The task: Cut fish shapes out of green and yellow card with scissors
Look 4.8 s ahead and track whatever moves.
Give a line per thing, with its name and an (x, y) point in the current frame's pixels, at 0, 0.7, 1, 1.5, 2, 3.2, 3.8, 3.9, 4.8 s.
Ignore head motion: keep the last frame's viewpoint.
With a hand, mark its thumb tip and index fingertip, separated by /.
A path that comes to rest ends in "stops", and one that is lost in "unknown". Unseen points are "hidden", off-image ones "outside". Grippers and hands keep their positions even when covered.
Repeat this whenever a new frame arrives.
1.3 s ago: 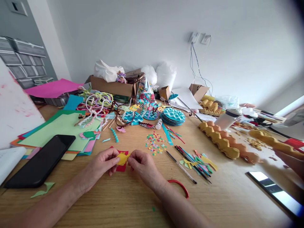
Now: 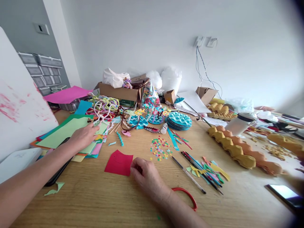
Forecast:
red card square: (119, 163) (120, 163) (122, 161) (132, 159) (127, 169) (122, 158) (122, 158) (122, 159) (125, 159)
red-handled scissors: (186, 196) (186, 196) (186, 196) (186, 196) (186, 196) (167, 168) (143, 159) (144, 160) (150, 158)
left hand: (101, 134)/(103, 134) (119, 155)/(119, 153) (121, 153)/(119, 154) (127, 157)/(124, 158) unknown
right hand: (133, 170)/(130, 174) (130, 176)/(128, 175) (133, 170)/(131, 158) (136, 159)/(138, 163) (140, 158)/(139, 160) (164, 180)/(163, 176) (130, 163)/(139, 161) (131, 164)/(140, 161) (137, 160)/(145, 159)

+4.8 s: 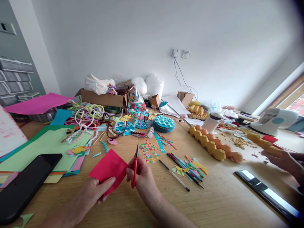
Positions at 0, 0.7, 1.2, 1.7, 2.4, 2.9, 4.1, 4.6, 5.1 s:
red card square: (110, 170) (115, 162) (103, 157) (95, 156) (114, 164) (115, 164) (94, 155) (95, 157) (95, 157)
red-handled scissors: (135, 166) (139, 163) (135, 168) (123, 183) (134, 165) (134, 164) (118, 189) stops
left hand: (118, 178)/(106, 196) (122, 172)/(114, 181) (113, 162)/(107, 174) (109, 160)/(103, 173) (111, 165)/(109, 175) (110, 161)/(110, 166) (110, 164)/(104, 178) (112, 167)/(112, 172) (111, 166)/(112, 172)
right hand: (123, 170)/(131, 167) (129, 164)/(136, 164) (129, 163)/(131, 169) (118, 177)/(121, 187) (124, 171)/(131, 166) (126, 169)/(131, 164) (111, 186)/(118, 199) stops

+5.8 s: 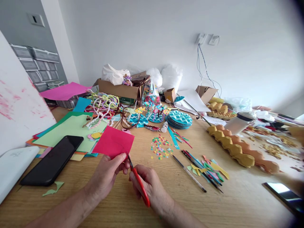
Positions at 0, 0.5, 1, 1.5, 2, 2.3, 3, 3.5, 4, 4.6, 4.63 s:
red card square: (114, 143) (114, 143) (115, 143) (114, 143) (115, 143) (117, 144) (117, 144) (118, 144) stops

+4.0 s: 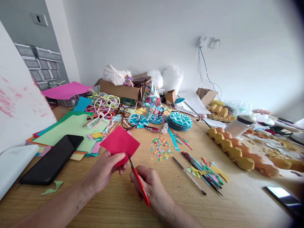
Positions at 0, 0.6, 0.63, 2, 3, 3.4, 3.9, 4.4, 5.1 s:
red card square: (120, 144) (120, 144) (121, 144) (121, 146) (121, 147) (122, 149) stops
right hand: (130, 173)/(134, 185) (130, 173)/(134, 185) (130, 173)/(134, 185) (128, 174)/(135, 186) (131, 170)/(130, 185) (132, 170)/(130, 185) (132, 170)/(130, 185) stops

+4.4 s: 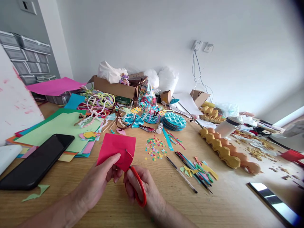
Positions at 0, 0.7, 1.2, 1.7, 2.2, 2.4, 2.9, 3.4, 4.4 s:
red card square: (118, 151) (117, 150) (118, 151) (118, 151) (115, 151) (114, 151) (111, 147) (112, 147) (116, 152)
left hand: (123, 155)/(124, 160) (122, 155)/(122, 160) (123, 156)/(122, 164) (123, 157)/(122, 166) (120, 152)/(118, 159) (121, 152)/(116, 157) (115, 147)/(113, 149) (116, 146)/(115, 151) (121, 152)/(118, 158)
right hand: (128, 169)/(125, 183) (127, 169)/(126, 184) (127, 168)/(126, 184) (128, 168)/(126, 183) (126, 171)/(127, 187) (126, 171)/(127, 187) (124, 172)/(126, 189) (131, 171)/(134, 186) (127, 172)/(132, 187)

